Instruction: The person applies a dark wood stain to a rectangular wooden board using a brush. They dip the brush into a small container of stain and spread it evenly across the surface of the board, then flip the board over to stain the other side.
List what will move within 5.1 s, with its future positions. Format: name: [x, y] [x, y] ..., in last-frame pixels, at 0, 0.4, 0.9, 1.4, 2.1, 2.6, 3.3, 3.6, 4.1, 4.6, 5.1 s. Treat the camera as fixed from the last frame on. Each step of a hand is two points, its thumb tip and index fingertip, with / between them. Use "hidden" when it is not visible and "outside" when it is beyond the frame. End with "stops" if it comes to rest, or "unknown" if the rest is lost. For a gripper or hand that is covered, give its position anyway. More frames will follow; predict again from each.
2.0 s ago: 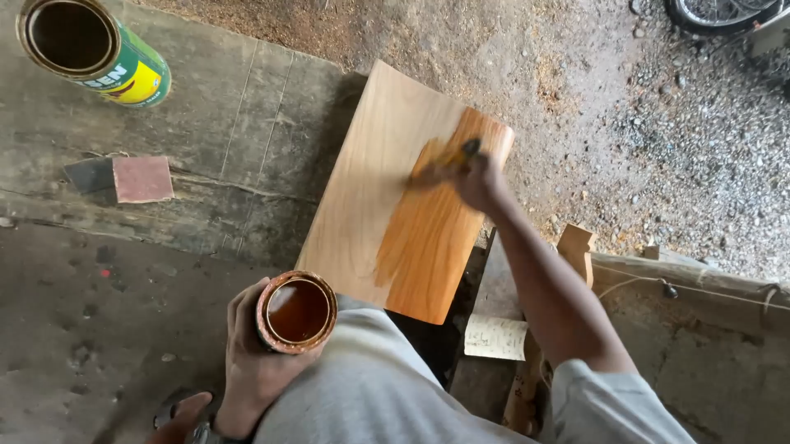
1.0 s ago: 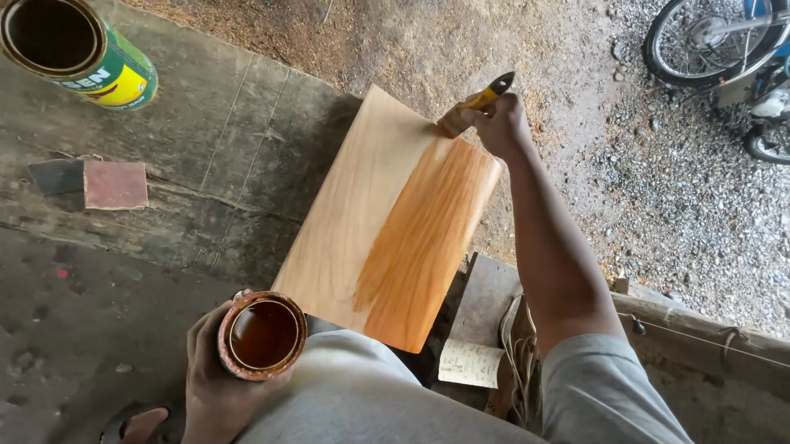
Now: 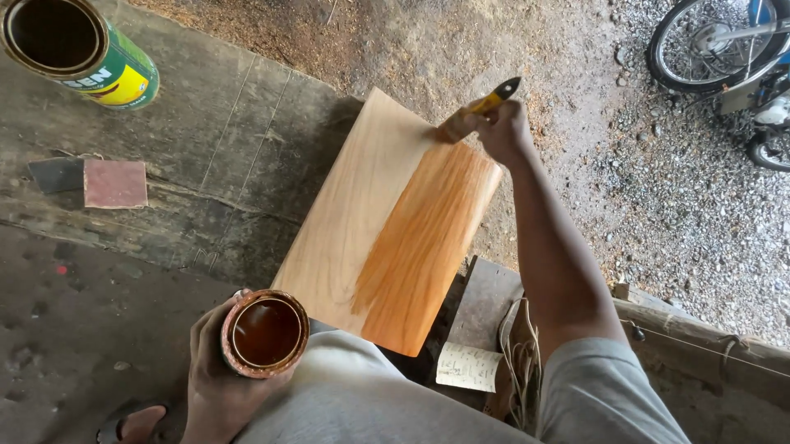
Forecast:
yellow-handled paintbrush: [478, 110] [487, 107] [456, 154] [399, 263] [368, 350] [364, 351] [380, 306] [378, 307] [388, 311] [401, 280] [457, 150]
small can of wood stain: [263, 333] [266, 332] [267, 330] [275, 329] [240, 336] [224, 345] [231, 339] [233, 338] [235, 333] [240, 326] [231, 326]
left hand: [300, 351]/[239, 301] [298, 358]/[243, 301] [303, 348]/[245, 298] [311, 346]/[251, 298] [279, 356]/[214, 305] [261, 369]/[202, 314] [264, 386]/[209, 306] [268, 382]/[212, 305] [269, 379]/[212, 298] [274, 351]/[218, 294] [267, 343]/[206, 298]
right hand: [466, 114]/[465, 111] [472, 114]/[472, 108] [456, 152]/[446, 150] [413, 260]/[395, 269] [359, 351]/[353, 337] [359, 360]/[351, 347] [375, 319]/[376, 311] [370, 317]/[370, 310] [385, 319]/[386, 317] [405, 285]/[405, 295] [457, 145]/[444, 144]

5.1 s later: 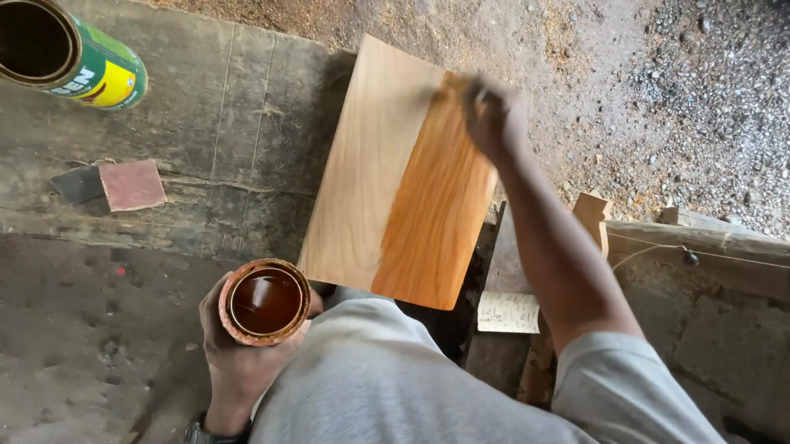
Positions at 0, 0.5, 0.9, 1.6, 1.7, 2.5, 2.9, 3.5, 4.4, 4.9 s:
yellow-handled paintbrush: [465, 88] [405, 226] [469, 29] [389, 234] [414, 172] [461, 153] [501, 34] [435, 162] [419, 162] [464, 61]
small can of wood stain: [264, 302] [280, 290] [258, 312] [271, 296] [270, 296] [276, 296] [273, 304] [280, 304] [277, 311] [275, 312]
left hand: [302, 314]/[235, 279] [320, 307]/[253, 261] [303, 329]/[221, 292] [312, 299]/[245, 272] [312, 308]/[238, 274] [318, 305]/[247, 271] [318, 316]/[241, 284] [322, 309]/[251, 285] [319, 318]/[242, 291] [317, 317]/[240, 294]
right hand: [465, 81]/[451, 83] [417, 226]/[413, 236] [458, 40]/[458, 36] [396, 220]/[385, 238] [414, 180]/[415, 182] [458, 166]/[458, 155] [487, 46]/[486, 43] [445, 165]/[438, 166] [428, 167]/[422, 169] [454, 53]/[444, 56]

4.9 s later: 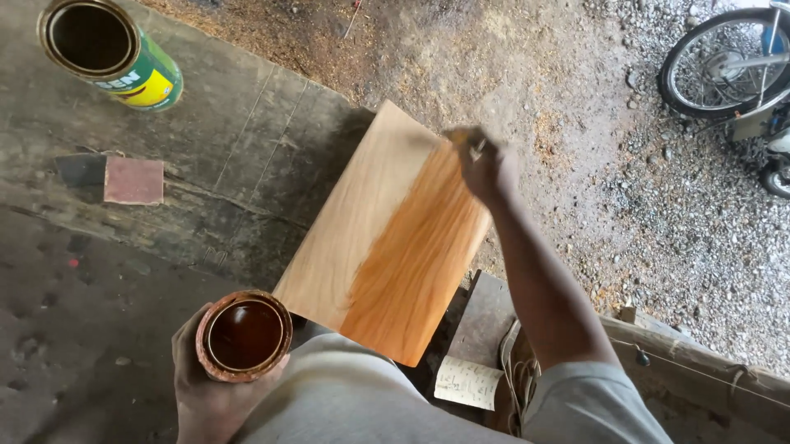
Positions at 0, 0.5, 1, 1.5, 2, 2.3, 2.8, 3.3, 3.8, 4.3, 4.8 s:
yellow-handled paintbrush: [468, 142] [424, 181] [408, 217] [474, 119] [502, 121] [506, 124] [430, 189] [366, 307] [359, 331] [372, 298] [372, 301]
small can of wood stain: [244, 335] [262, 332] [258, 333] [249, 341] [259, 339] [264, 338] [260, 337] [220, 352] [186, 364] [183, 359] [192, 350]
left hand: [284, 349]/[216, 310] [302, 349]/[237, 303] [299, 349]/[231, 306] [291, 360]/[219, 314] [299, 364]/[233, 313] [302, 358]/[239, 310] [297, 350]/[238, 308] [257, 376]/[192, 323] [226, 392]/[159, 332] [219, 391]/[155, 327] [230, 385]/[167, 312]
right hand: [461, 134]/[451, 134] [427, 173]/[424, 175] [416, 222]/[415, 221] [462, 125]/[463, 116] [490, 129]/[491, 119] [496, 130]/[497, 119] [433, 188]/[433, 197] [375, 310]/[357, 293] [352, 336]/[342, 327] [371, 308]/[371, 311] [372, 314]/[367, 303]

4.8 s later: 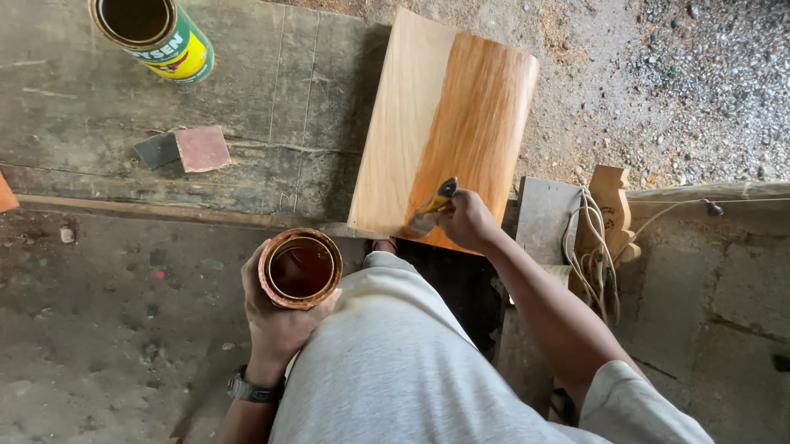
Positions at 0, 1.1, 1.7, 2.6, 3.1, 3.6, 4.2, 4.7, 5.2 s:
yellow-handled paintbrush: [434, 206] [455, 130] [453, 209] [425, 291] [474, 291] [490, 303] [489, 293] [458, 263] [386, 197]
small can of wood stain: [299, 269] [305, 265] [306, 261] [294, 279] [290, 289] [299, 293] [298, 293] [339, 266] [349, 238]
left hand: [339, 293]/[269, 241] [342, 288]/[277, 240] [340, 286]/[278, 236] [325, 306]/[273, 252] [313, 318]/[271, 261] [323, 322]/[283, 264] [323, 322]/[278, 266] [354, 304]/[319, 239] [367, 265]/[326, 207]
right hand: [438, 217]/[430, 210] [454, 131]/[448, 126] [462, 213]/[447, 199] [423, 298]/[423, 291] [472, 296]/[472, 289] [485, 309]/[489, 303] [487, 298]/[487, 289] [432, 267]/[444, 255] [369, 210]/[388, 209]

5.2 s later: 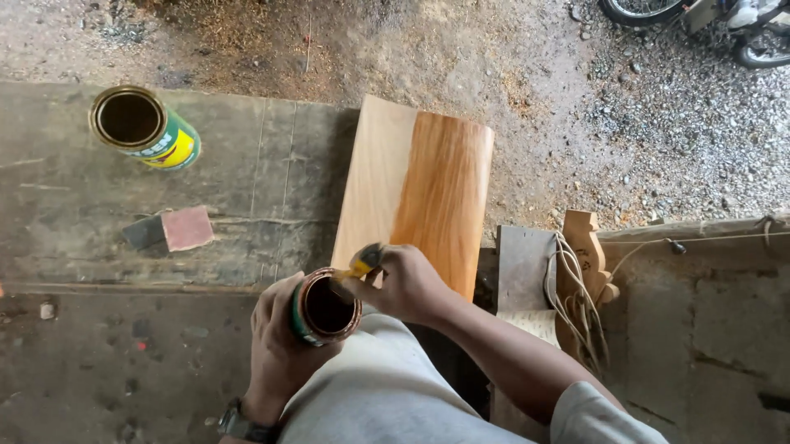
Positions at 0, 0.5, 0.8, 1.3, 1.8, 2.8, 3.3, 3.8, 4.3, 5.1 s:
yellow-handled paintbrush: [357, 268] [428, 167] [396, 223] [418, 125] [400, 230] [409, 151] [418, 131] [425, 80] [431, 79] [417, 121]
small can of wood stain: [325, 307] [313, 296] [296, 303] [282, 312] [281, 310] [275, 318] [278, 313] [273, 320] [276, 320] [287, 308]
left hand: [344, 332]/[301, 280] [344, 315]/[286, 270] [331, 322]/[270, 279] [320, 327]/[256, 289] [319, 325]/[255, 286] [315, 329]/[247, 299] [317, 327]/[247, 293] [314, 337]/[240, 303] [317, 336]/[245, 302] [326, 324]/[256, 288]
right hand: [341, 282]/[359, 278] [428, 163]/[418, 164] [402, 221]/[395, 234] [417, 125]/[406, 127] [413, 228]/[400, 231] [427, 149]/[410, 156] [417, 130]/[423, 137] [419, 83]/[418, 81] [423, 83]/[420, 80] [417, 124]/[407, 116]

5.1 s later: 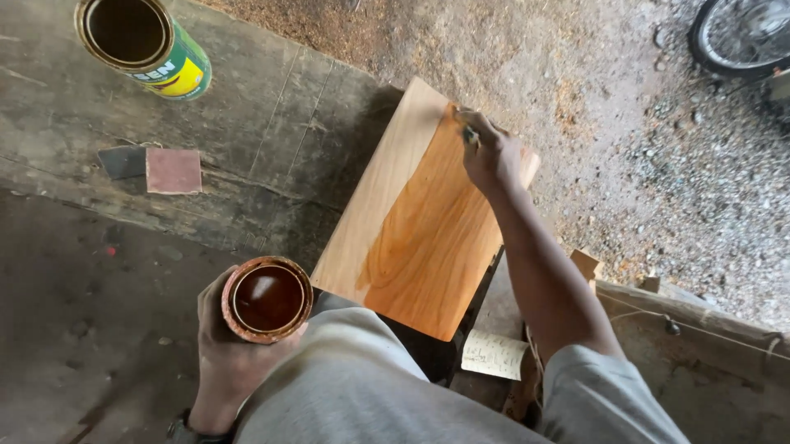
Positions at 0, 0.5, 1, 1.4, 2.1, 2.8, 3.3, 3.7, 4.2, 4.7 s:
yellow-handled paintbrush: [467, 127] [388, 291] [374, 314] [370, 327] [386, 285] [383, 284] [405, 240] [391, 255] [463, 161] [370, 296]
small can of wood stain: [267, 300] [259, 304] [241, 323] [237, 323] [259, 316] [254, 303] [252, 304] [244, 297] [266, 284] [267, 282]
left hand: [303, 324]/[238, 271] [293, 320]/[236, 272] [273, 347]/[216, 295] [273, 359]/[213, 294] [285, 363]/[238, 283] [285, 345]/[233, 273] [282, 344]/[233, 274] [271, 326]/[226, 266] [295, 318]/[247, 254] [296, 307]/[250, 254]
right hand: [466, 130]/[458, 118] [392, 296]/[373, 274] [372, 315]/[363, 303] [360, 337]/[355, 326] [380, 288]/[382, 284] [386, 293]/[384, 288] [411, 248]/[412, 247] [405, 257]/[393, 234] [474, 157]/[463, 168] [381, 291]/[370, 298]

